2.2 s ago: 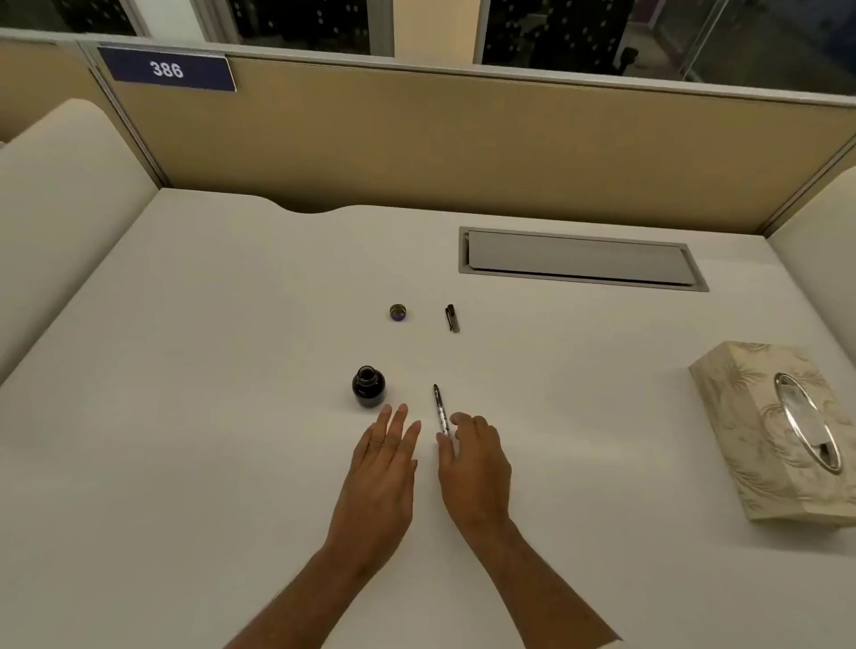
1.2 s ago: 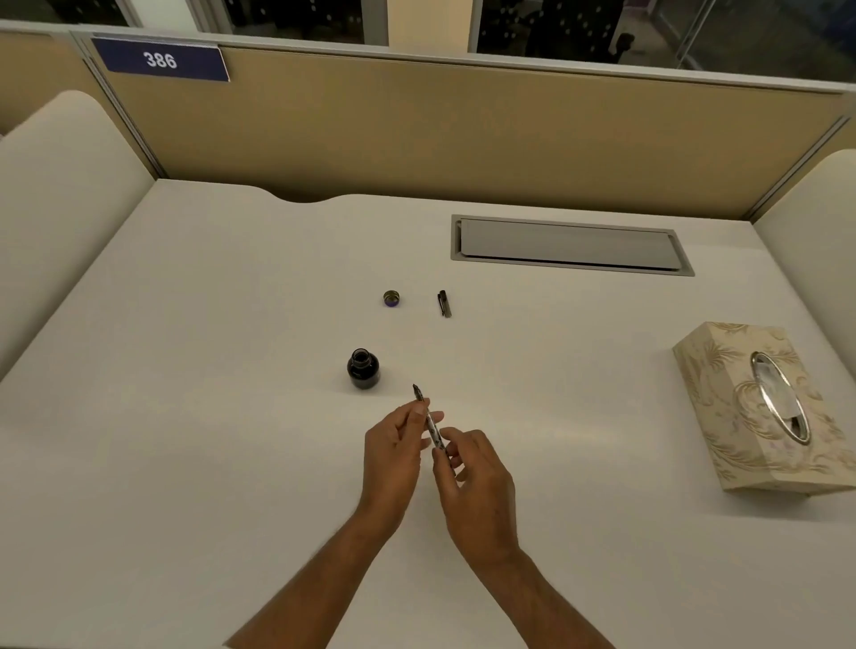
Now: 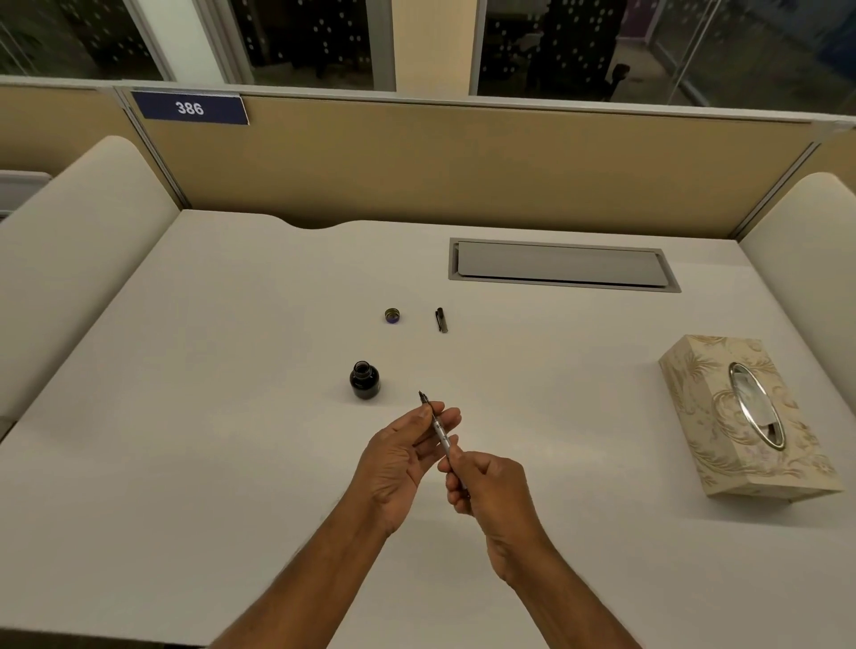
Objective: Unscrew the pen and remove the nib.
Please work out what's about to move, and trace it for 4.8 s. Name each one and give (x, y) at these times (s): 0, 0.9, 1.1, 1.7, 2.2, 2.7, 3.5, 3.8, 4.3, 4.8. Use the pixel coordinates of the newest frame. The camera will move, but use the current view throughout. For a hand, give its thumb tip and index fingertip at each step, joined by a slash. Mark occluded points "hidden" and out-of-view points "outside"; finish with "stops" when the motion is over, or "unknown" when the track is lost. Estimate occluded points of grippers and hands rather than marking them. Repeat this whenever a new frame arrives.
pen nib section with red-tipped converter: (433, 413) (438, 414) (436, 412) (437, 412) (435, 411) (436, 412) (439, 410) (439, 409) (438, 406) (410, 401)
silver pen barrel: (444, 440) (464, 458) (461, 456) (460, 465) (459, 462) (454, 466) (457, 463) stops
left hand: (429, 415)/(443, 411) (434, 411)/(450, 407) (433, 410)/(449, 405) (432, 410)/(450, 406) (431, 407)/(447, 404) (432, 407)/(448, 405) (437, 405)/(452, 405) (437, 403)/(452, 403) (433, 403)/(449, 402) (397, 384)/(408, 379)
right hand: (453, 445)/(436, 470) (471, 445)/(457, 450) (458, 453)/(455, 451) (452, 453)/(451, 452) (454, 450)/(447, 449) (453, 456)/(453, 448) (452, 445)/(441, 447) (456, 436)/(441, 448) (452, 444)/(442, 450) (463, 472)/(462, 467)

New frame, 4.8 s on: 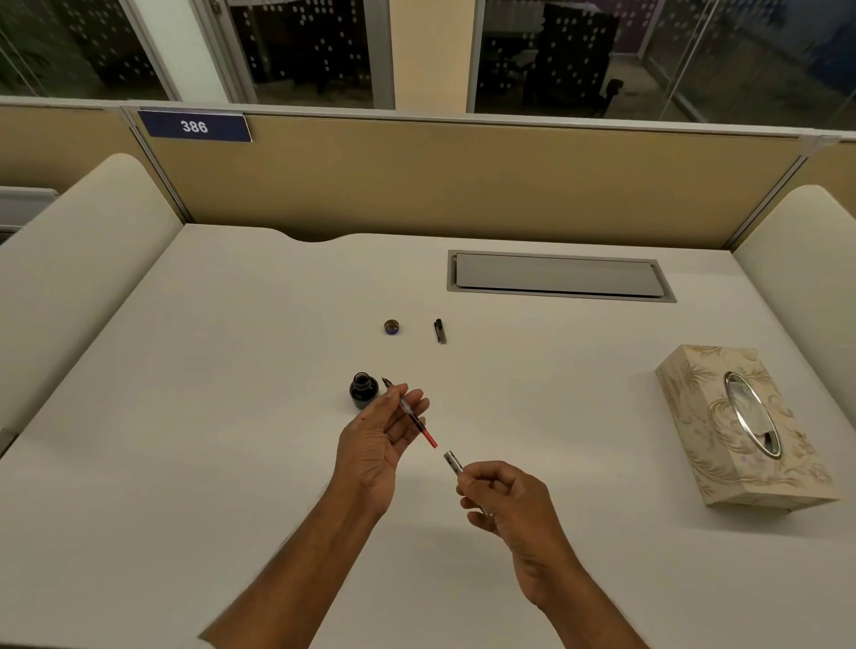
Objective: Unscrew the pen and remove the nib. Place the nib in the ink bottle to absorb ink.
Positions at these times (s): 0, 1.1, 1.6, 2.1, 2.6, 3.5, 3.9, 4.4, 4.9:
pen nib section with red-tipped converter: (409, 412) (399, 427) (395, 429) (387, 422) (378, 402) (369, 384) (363, 379) stops
silver pen barrel: (460, 471) (459, 444) (461, 450) (458, 457) stops
left hand: (396, 395)/(407, 390) (388, 410)/(399, 406) (385, 411)/(396, 408) (376, 401)/(385, 399) (375, 389)/(385, 390) (371, 379)/(385, 377) (369, 376)/(381, 373) stops
right hand: (462, 483)/(461, 478) (458, 446)/(461, 453) (452, 449)/(462, 454) (415, 434)/(415, 434) (393, 433)/(386, 427) (385, 397)/(376, 389) (378, 389)/(372, 377) (374, 380)/(367, 368) (370, 377)/(364, 367)

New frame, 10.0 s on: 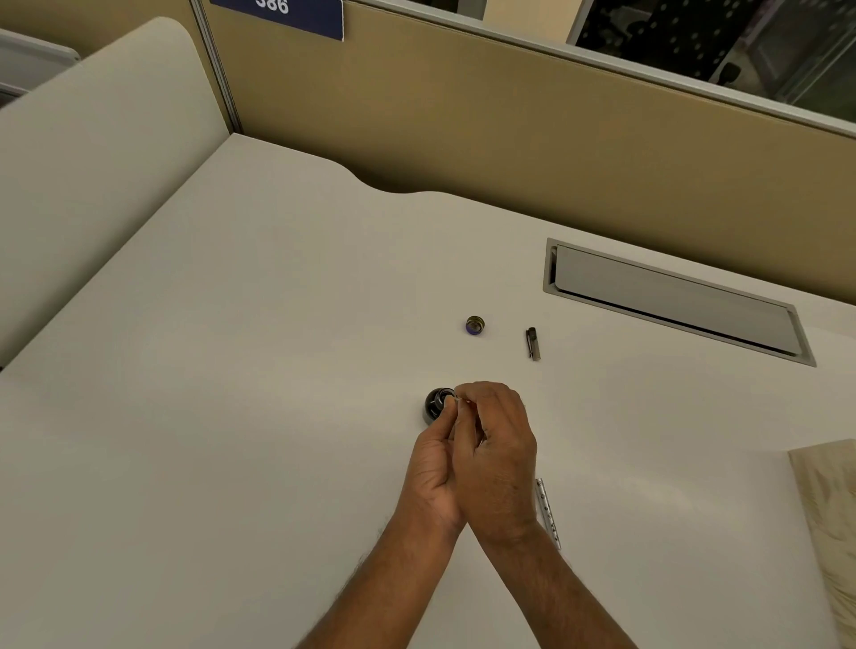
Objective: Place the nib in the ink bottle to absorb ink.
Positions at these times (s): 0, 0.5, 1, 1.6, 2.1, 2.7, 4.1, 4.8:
pen nib section with red-tipped converter: (455, 397) (456, 397) (453, 397) (453, 396) (453, 396) (454, 395) (462, 401) (472, 419)
left hand: (461, 408)/(480, 407) (474, 403)/(490, 406) (461, 409)/(491, 412) (488, 406)/(491, 399) (492, 415)/(494, 400) (479, 413)/(489, 406) (470, 407)/(485, 403) (482, 415)/(494, 412)
right hand: (471, 404)/(458, 394) (473, 402)/(462, 394) (477, 407)/(458, 396) (473, 402)/(463, 392) (475, 403)/(461, 390) (474, 399)/(463, 389) (469, 406)/(463, 396) (476, 425)/(474, 423)

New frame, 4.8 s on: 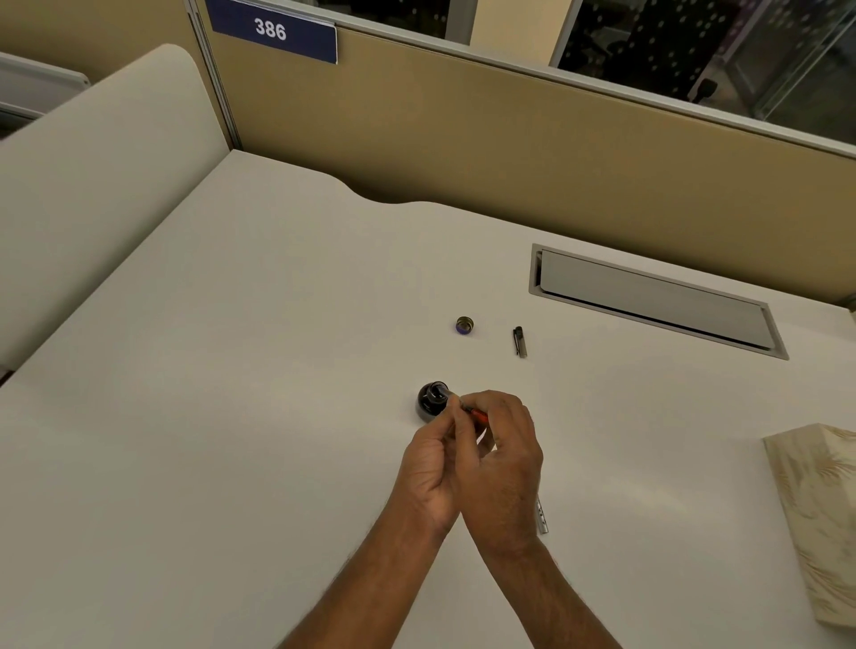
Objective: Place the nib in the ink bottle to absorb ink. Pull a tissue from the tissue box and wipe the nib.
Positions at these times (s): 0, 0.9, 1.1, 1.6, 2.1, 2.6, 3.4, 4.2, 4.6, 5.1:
pen nib section with red-tipped converter: (460, 405) (473, 415) (479, 429) (491, 463) (536, 512) (760, 578) outside outside outside outside
left hand: (469, 403)/(481, 401) (472, 423)/(491, 430) (478, 431)/(496, 440) (491, 449)/(506, 464) (533, 488)/(553, 507) (758, 561)/(766, 566) outside outside outside outside
right hand: (463, 410)/(461, 407) (490, 438)/(489, 432) (500, 439)/(499, 434) (511, 443)/(498, 446) (542, 472)/(524, 480) (768, 543)/(751, 545) outside outside outside outside

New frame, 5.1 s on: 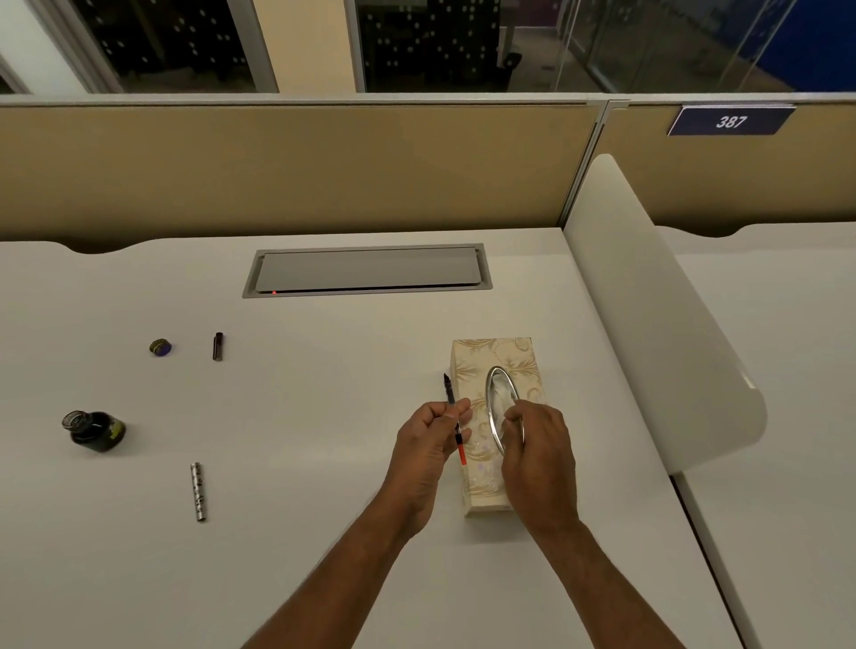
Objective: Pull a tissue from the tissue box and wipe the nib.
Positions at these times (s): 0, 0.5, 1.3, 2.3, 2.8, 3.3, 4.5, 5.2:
pen nib section with red-tipped converter: (455, 419) (460, 419) (466, 410) (449, 415) (344, 442) (123, 493) outside outside
white tissue: (502, 401) (502, 401) (508, 393) (501, 408) (409, 414) (206, 444) (80, 446) outside
left hand: (461, 403)/(468, 406) (464, 397)/(473, 409) (466, 408)/(476, 419) (450, 415)/(463, 418) (334, 428)/(365, 429) (109, 478)/(155, 467) outside/(43, 556) outside
right hand: (514, 424)/(510, 420) (499, 418)/(514, 417) (516, 404)/(512, 405) (527, 412)/(528, 402) (430, 419)/(419, 406) (174, 470)/(188, 459) (87, 418)/(42, 438) outside

